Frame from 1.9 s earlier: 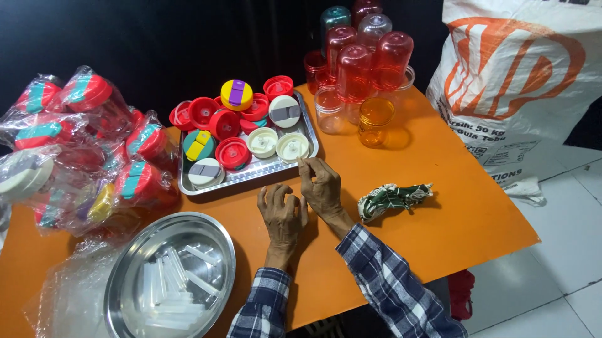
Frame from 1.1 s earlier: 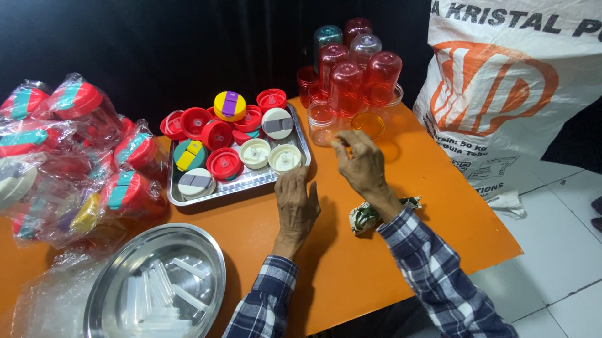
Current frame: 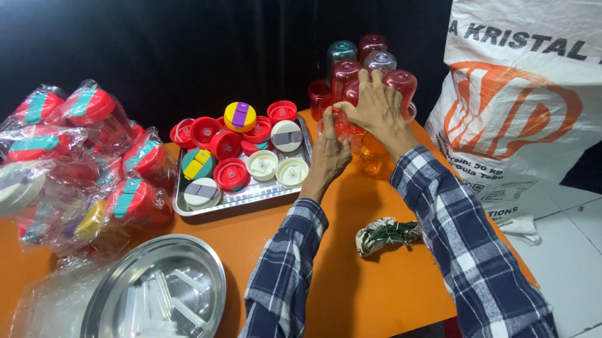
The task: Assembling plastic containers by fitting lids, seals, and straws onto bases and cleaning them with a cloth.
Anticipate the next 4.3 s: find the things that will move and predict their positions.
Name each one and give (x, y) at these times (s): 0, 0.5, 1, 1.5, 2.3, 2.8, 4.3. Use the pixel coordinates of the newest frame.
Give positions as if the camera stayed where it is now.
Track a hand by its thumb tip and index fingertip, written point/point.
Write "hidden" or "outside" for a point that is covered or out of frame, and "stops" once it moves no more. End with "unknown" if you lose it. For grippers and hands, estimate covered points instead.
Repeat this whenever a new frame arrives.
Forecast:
translucent red plastic cup: (354, 104) (351, 105) (335, 115) (280, 222) (257, 240) (264, 240) (248, 231)
green and white patterned cloth: (388, 235) (388, 235) (388, 235) (388, 235) (327, 237) (262, 216) (259, 232)
left hand: (349, 140)/(330, 106) (347, 139)/(334, 109) (326, 151)/(301, 137) (277, 222)/(269, 203) (241, 235)/(256, 221) (252, 226)/(254, 214) (235, 221)/(236, 223)
right hand: (339, 106)/(361, 75) (337, 107)/(362, 81) (333, 108)/(362, 86) (305, 221)/(314, 201) (316, 237)/(340, 224) (288, 232)/(272, 226) (262, 280)/(266, 238)

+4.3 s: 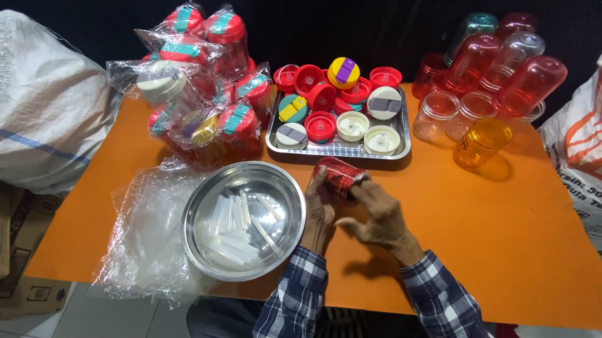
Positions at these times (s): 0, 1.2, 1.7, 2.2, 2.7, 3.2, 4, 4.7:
translucent red plastic cup: (340, 177) (346, 185) (347, 182) (352, 186) (345, 180) (337, 181) (357, 192) (363, 182)
green and white patterned cloth: (346, 182) (349, 192) (348, 188) (353, 189) (347, 185) (414, 180) (377, 179) (397, 180)
left hand: (325, 166)/(325, 168) (322, 172)/(334, 169) (328, 174)/(330, 168) (339, 170)/(353, 169) (332, 169)/(350, 173) (321, 171)/(330, 168) (352, 183)/(353, 180) (348, 174)/(354, 171)
right hand: (337, 224)/(347, 191) (318, 222)/(329, 189) (320, 230)/(323, 187) (314, 223)/(328, 184) (307, 217)/(332, 208) (425, 169)/(428, 175) (360, 187)/(371, 170) (373, 177)/(390, 177)

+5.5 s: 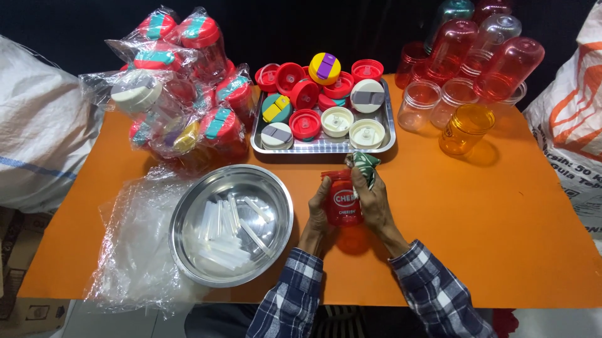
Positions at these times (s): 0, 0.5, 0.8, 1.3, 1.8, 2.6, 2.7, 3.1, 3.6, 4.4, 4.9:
translucent red plastic cup: (342, 196) (325, 183) (341, 188) (321, 182) (347, 195) (351, 193) (352, 193) (336, 192) (320, 179) (336, 185) (337, 187)
green and white patterned cloth: (364, 168) (337, 185) (367, 174) (334, 193) (367, 176) (373, 183) (376, 183) (363, 204) (349, 218) (443, 224) (443, 224)
left hand: (328, 179)/(347, 177) (318, 172)/(328, 176) (327, 168)/(348, 171) (299, 166)/(327, 172) (326, 179)/(345, 174) (359, 198)/(344, 173) (373, 203)/(326, 160) (342, 192)/(328, 174) (345, 181)/(306, 173) (361, 190)/(325, 177) (343, 181)/(336, 173)
right hand: (348, 168)/(341, 174) (324, 196)/(344, 163) (352, 177)/(352, 191) (327, 200)/(342, 167) (374, 167)/(375, 151) (374, 175)/(358, 194) (368, 177)/(353, 189) (355, 186)/(347, 199) (346, 193)/(345, 213) (379, 210)/(407, 174) (339, 221)/(357, 174)

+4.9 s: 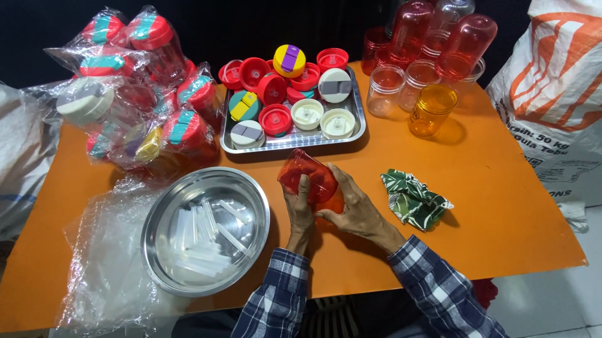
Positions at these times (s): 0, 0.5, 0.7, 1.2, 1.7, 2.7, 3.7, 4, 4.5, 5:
translucent red plastic cup: (309, 178) (337, 167) (374, 140) (397, 141) stops
green and white patterned cloth: (414, 199) (414, 199) (414, 199) (414, 199) (414, 199) (414, 199) (414, 199) (414, 199) (378, 211) (309, 165)
red lid with teal flap: (275, 120) (275, 120) (275, 120) (275, 120) (275, 120) (274, 118) (284, 143) (300, 167) (295, 173) (299, 174)
left hand: (311, 172)/(306, 165) (342, 193)/(301, 158) (343, 189)/(321, 162) (344, 192)/(329, 171) (336, 188)/(325, 170) (296, 171)/(285, 155) (268, 168)/(281, 150) (278, 167)/(299, 156) (268, 168)/(303, 161) (273, 163)/(303, 156)
right hand: (313, 212)/(326, 163) (325, 194)/(347, 158) (357, 166)/(388, 135) (376, 162)/(414, 136) (366, 190)/(400, 169) (285, 131)/(278, 129) (296, 168)/(292, 161) (310, 189)/(305, 187) (380, 224)/(383, 194) (322, 175)/(315, 168)

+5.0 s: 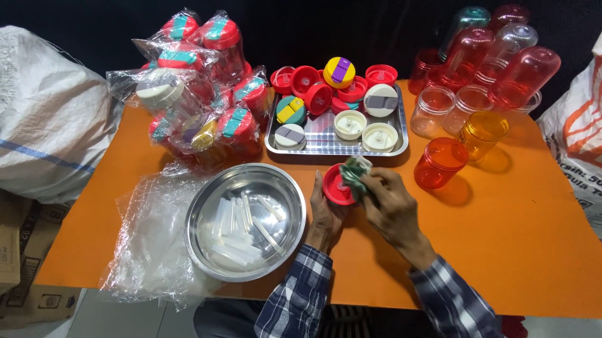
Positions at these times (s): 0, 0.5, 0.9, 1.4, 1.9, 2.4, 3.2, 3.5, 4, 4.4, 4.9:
green and white patterned cloth: (357, 177) (349, 182) (332, 192) (346, 179) (340, 170) (367, 161) (349, 181) (343, 180) (379, 162) (365, 167) (369, 170)
red lid with teal flap: (340, 185) (337, 184) (341, 178) (346, 191) (344, 189) (339, 182) (339, 179) (334, 174) (337, 181) (347, 182) (349, 182)
left hand: (315, 171)/(344, 168) (309, 174)/(336, 168) (311, 176)/(336, 173) (316, 177)/(340, 171) (327, 179)/(347, 169) (314, 174)/(333, 172) (319, 174)/(339, 167) (328, 173)/(330, 161) (321, 174)/(340, 175) (339, 180)/(346, 172) (337, 179)/(340, 171)
right hand: (364, 189)/(359, 180) (355, 185)/(349, 179) (343, 201)/(335, 196) (353, 182)/(376, 206) (345, 191)/(336, 178) (360, 177)/(365, 169) (340, 196)/(353, 185) (343, 195)/(341, 176) (379, 165)/(384, 165) (367, 166)/(364, 171) (364, 167)/(359, 168)

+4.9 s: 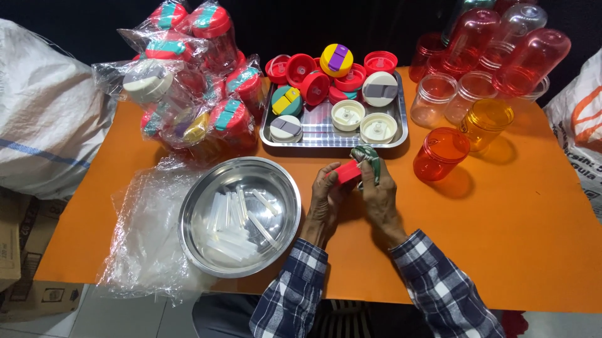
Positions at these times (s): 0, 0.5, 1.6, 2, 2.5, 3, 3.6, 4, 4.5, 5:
green and white patterned cloth: (367, 161) (332, 181) (325, 178) (331, 169) (341, 165) (351, 163) (337, 171) (337, 171) (351, 161) (359, 162)
red lid with teal flap: (347, 173) (332, 171) (344, 173) (338, 175) (331, 178) (352, 194) (327, 175) (341, 192) (335, 181) (358, 196)
left hand: (336, 170)/(339, 162) (305, 164)/(331, 151) (318, 169)/(338, 164) (323, 166)/(334, 166) (305, 166)/(335, 157) (336, 176)/(358, 176) (314, 164)/(331, 161) (332, 168)/(359, 176) (309, 172)/(337, 167) (352, 176)/(365, 185)
right hand: (363, 158)/(358, 159) (327, 194)/(331, 177) (319, 205)/(325, 177) (325, 186)/(329, 168) (347, 180)/(344, 165) (366, 166)/(351, 168) (335, 187)/(335, 170) (341, 184)/(337, 168) (355, 175)/(352, 160) (371, 170)/(358, 173)

